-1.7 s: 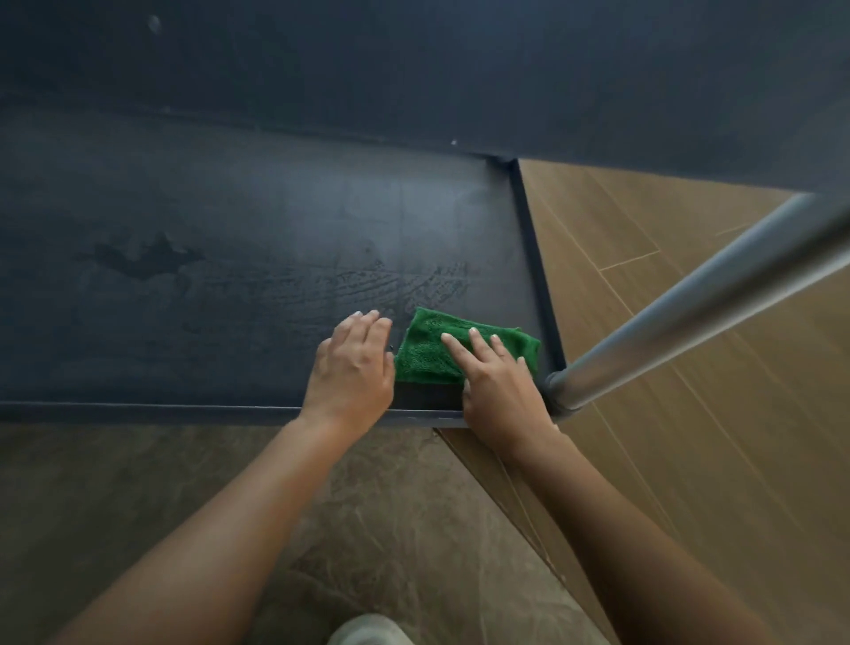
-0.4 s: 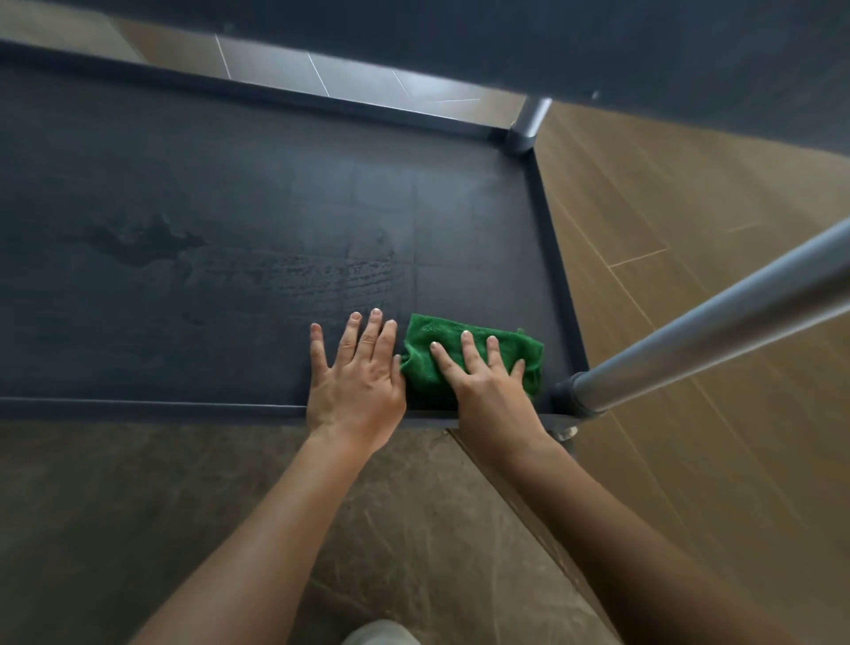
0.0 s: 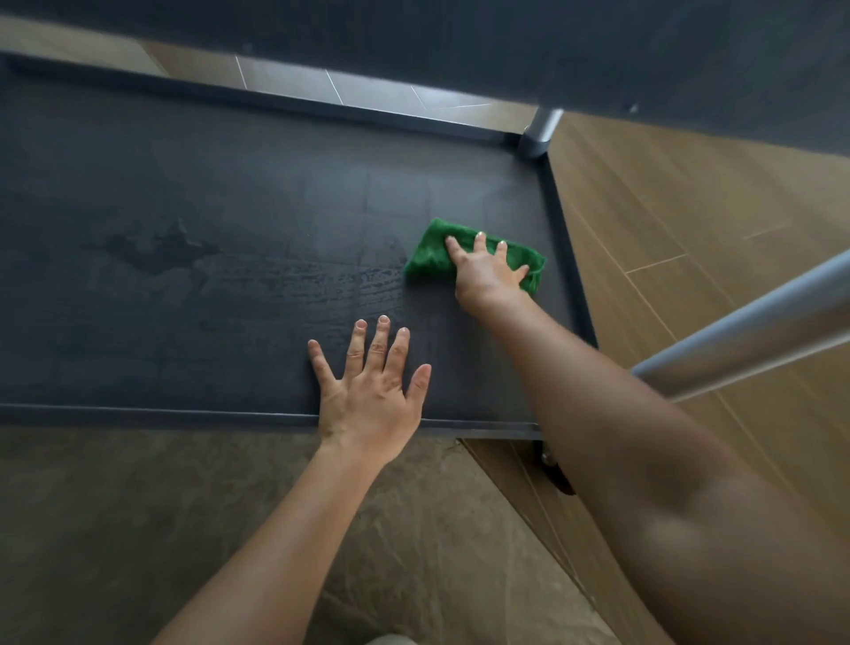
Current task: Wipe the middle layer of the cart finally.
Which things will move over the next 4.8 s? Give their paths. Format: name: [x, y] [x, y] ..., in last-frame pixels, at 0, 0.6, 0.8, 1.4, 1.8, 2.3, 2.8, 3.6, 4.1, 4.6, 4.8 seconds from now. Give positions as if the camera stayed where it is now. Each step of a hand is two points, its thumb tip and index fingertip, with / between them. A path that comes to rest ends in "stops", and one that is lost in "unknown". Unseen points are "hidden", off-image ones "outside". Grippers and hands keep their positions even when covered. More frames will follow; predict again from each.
green cleaning cloth: [474, 258] [461, 374] [446, 369] [393, 243] [386, 339] [382, 281] [381, 293] [385, 227] [327, 350] [229, 382] [235, 367]
left hand: [424, 363]/[400, 317] [386, 341]/[381, 317] [326, 349]/[326, 312] [328, 351]/[322, 303] [306, 341]/[301, 305] [316, 348]/[295, 301] [313, 346]/[298, 306] [310, 348]/[296, 305] [214, 327]/[229, 321] [112, 352]/[122, 307] [124, 341]/[108, 291]
right hand: [479, 286]/[450, 236] [461, 402]/[431, 344] [420, 400]/[400, 347] [364, 240]/[366, 211] [350, 359]/[334, 316] [363, 278]/[353, 245] [358, 305]/[345, 267] [370, 225]/[372, 199] [289, 358]/[275, 324] [206, 400]/[184, 360] [218, 388]/[195, 342]

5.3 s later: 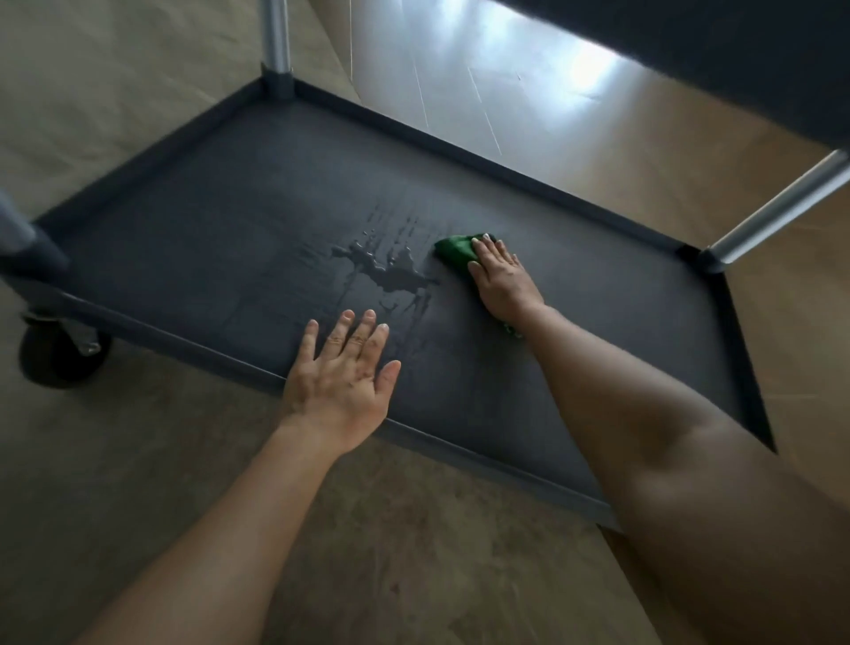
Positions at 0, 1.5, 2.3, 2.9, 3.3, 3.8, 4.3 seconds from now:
green cleaning cloth: [478, 270] [446, 379] [460, 272] [366, 369] [384, 290] [390, 275] [372, 322]
left hand: [389, 353]/[381, 308] [394, 347]/[375, 296] [396, 354]/[378, 300] [311, 305]/[307, 275] [310, 310]/[297, 258] [313, 308]/[300, 259] [317, 315]/[296, 262]
right hand: [471, 267]/[475, 242] [416, 397]/[404, 347] [449, 273]/[450, 244] [335, 387]/[321, 342] [373, 294]/[360, 262] [368, 283]/[364, 250] [362, 335]/[344, 300]

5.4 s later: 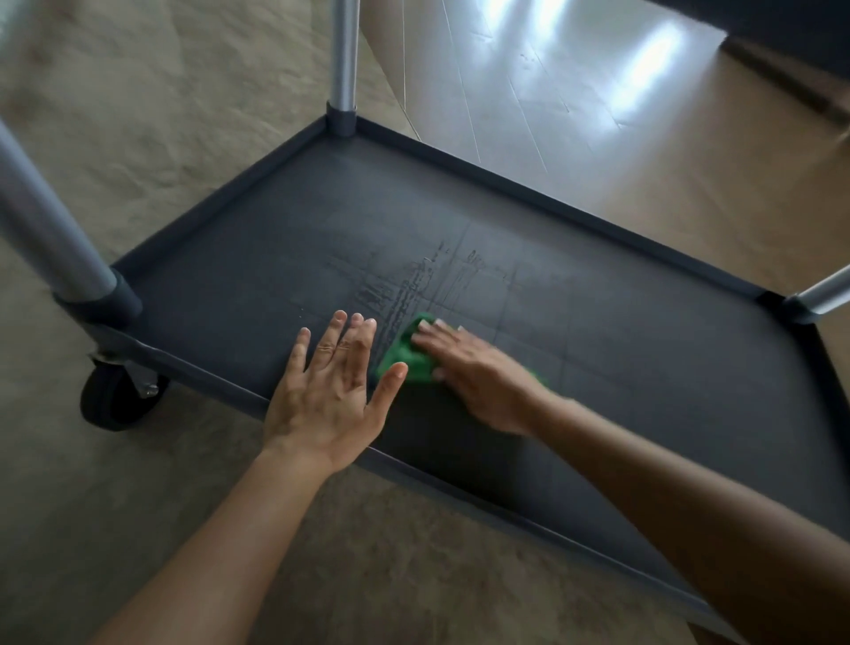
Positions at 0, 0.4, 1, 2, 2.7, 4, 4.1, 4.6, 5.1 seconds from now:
green cleaning cloth: [445, 356] [478, 267] [447, 415] [402, 456] [445, 285] [422, 291] [414, 333] [403, 396] [443, 273]
left hand: [397, 365]/[367, 304] [397, 364]/[367, 305] [402, 373]/[368, 317] [336, 376]/[323, 323] [337, 380]/[319, 320] [336, 382]/[313, 321] [335, 381]/[312, 321] [339, 386]/[323, 324] [339, 384]/[321, 324]
right hand: [442, 356]/[425, 319] [467, 266]/[470, 242] [408, 440]/[396, 384] [385, 477]/[359, 428] [429, 280]/[428, 252] [403, 297]/[400, 265] [390, 338]/[382, 298] [396, 397]/[373, 362] [427, 273]/[429, 242]

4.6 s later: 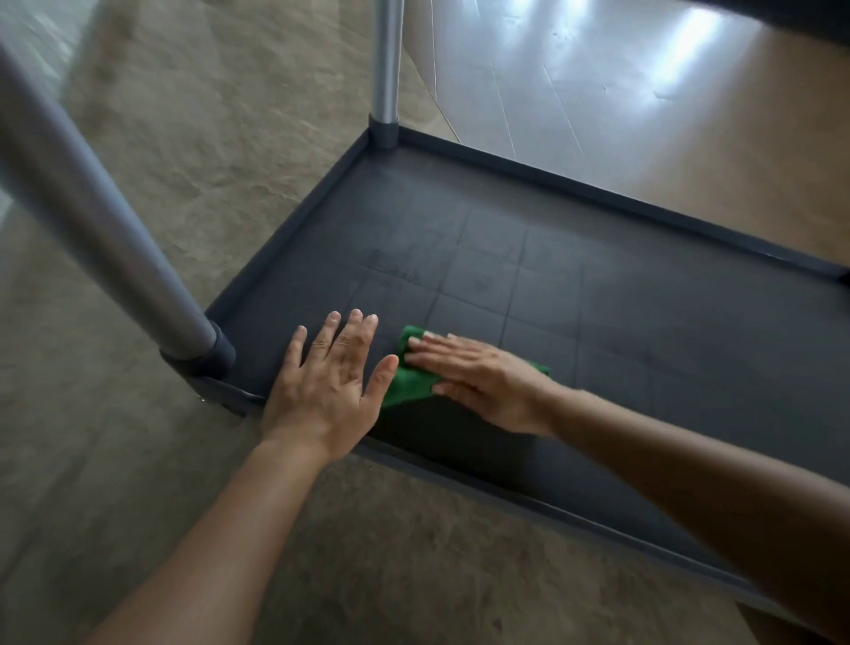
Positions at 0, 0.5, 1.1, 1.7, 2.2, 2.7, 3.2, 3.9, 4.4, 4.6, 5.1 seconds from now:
green cleaning cloth: [445, 371] [479, 255] [430, 388] [386, 349] [408, 242] [401, 364] [428, 250] [403, 385] [301, 342] [304, 339] [304, 319]
left hand: [387, 357]/[369, 303] [387, 356]/[367, 304] [370, 341]/[353, 305] [354, 343]/[321, 288] [354, 342]/[326, 291] [357, 346]/[323, 292] [360, 350]/[325, 300] [333, 352]/[321, 301] [191, 329]/[129, 312] [209, 291]/[125, 271] [193, 288]/[136, 264]
right hand: [438, 372]/[415, 339] [464, 255]/[465, 225] [383, 412]/[362, 364] [359, 370]/[331, 336] [396, 241]/[394, 214] [376, 391]/[354, 347] [421, 249]/[415, 221] [384, 356]/[358, 339] [289, 300]/[272, 302] [296, 315]/[290, 272] [280, 331]/[261, 290]

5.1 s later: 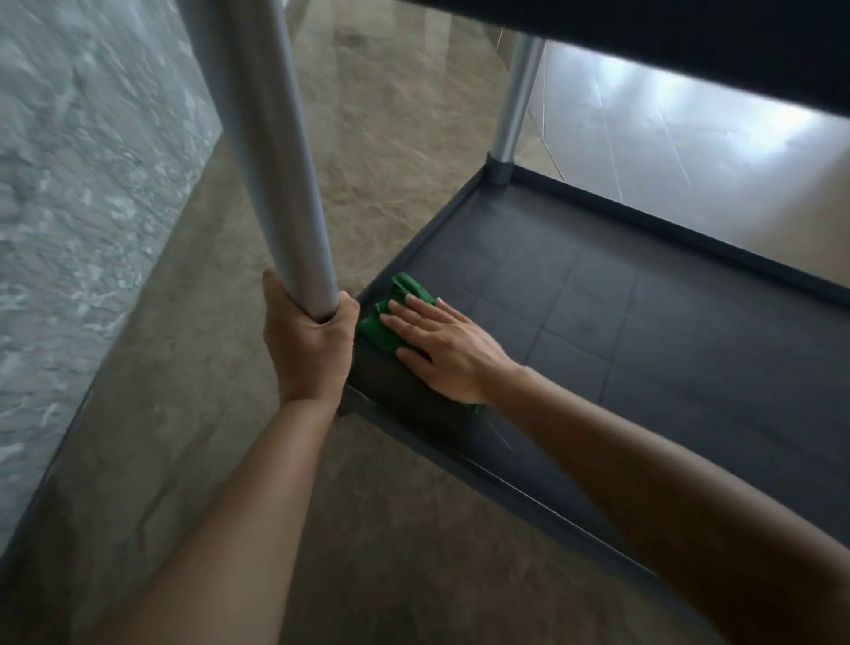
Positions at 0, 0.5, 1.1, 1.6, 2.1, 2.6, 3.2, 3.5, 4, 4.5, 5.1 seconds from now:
green cleaning cloth: [418, 335] [468, 262] [399, 348] [472, 256] [401, 346] [496, 271] [467, 398] [545, 424] [623, 443] [770, 487] outside
left hand: [342, 296]/[304, 271] [344, 297]/[309, 277] [345, 299]/[308, 275] [344, 297]/[307, 279] [345, 298]/[303, 269] [344, 297]/[306, 279] [353, 319]/[282, 308] [455, 364]/[456, 346] [624, 343]/[624, 338] [782, 403]/[792, 396] outside
right hand: [398, 344]/[385, 304] [444, 263]/[453, 233] [409, 361]/[382, 331] [465, 260]/[463, 235] [397, 356]/[379, 322] [489, 272]/[484, 245] [462, 365]/[440, 351] [551, 372]/[510, 370] [609, 419]/[598, 380] [830, 473]/[839, 454] outside

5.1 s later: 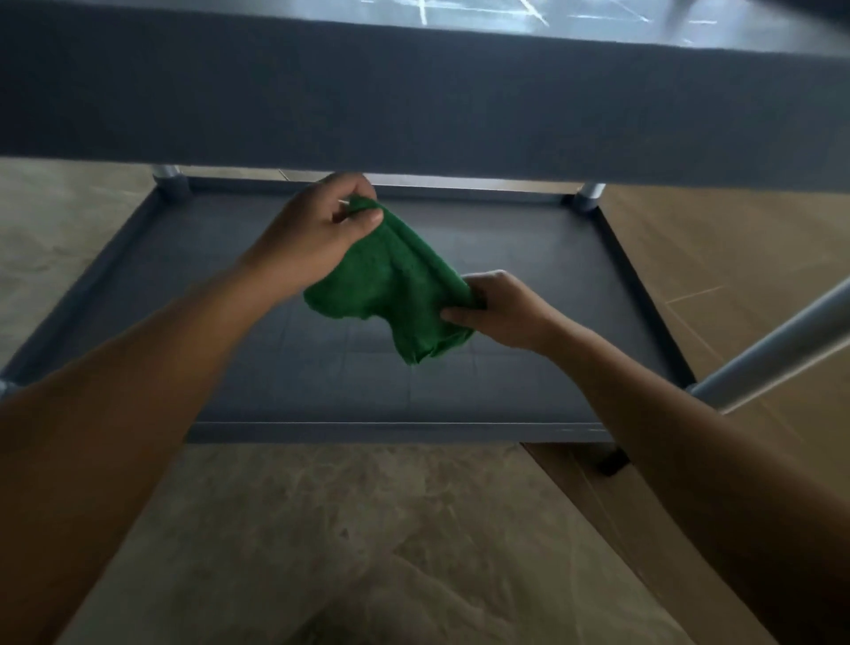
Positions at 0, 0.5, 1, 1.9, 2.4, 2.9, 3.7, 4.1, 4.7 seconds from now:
green cleaning cloth: [396, 282] [567, 294] [681, 294] [597, 363] [525, 361] [521, 357] [517, 360] [516, 361] [415, 354]
left hand: [384, 216]/[379, 219] [530, 231]/[532, 233] [649, 222]/[650, 224] [564, 357]/[549, 320] [483, 355]/[481, 308] [476, 324]/[480, 312] [432, 347]/[446, 317] [384, 384]/[381, 326] [366, 376]/[362, 298]
right hand: [450, 308]/[456, 311] [598, 298]/[585, 308] [688, 301]/[685, 269] [575, 341]/[589, 316] [500, 336]/[522, 314] [468, 343]/[500, 314] [469, 347]/[490, 313] [471, 343]/[488, 312] [365, 332]/[386, 303]

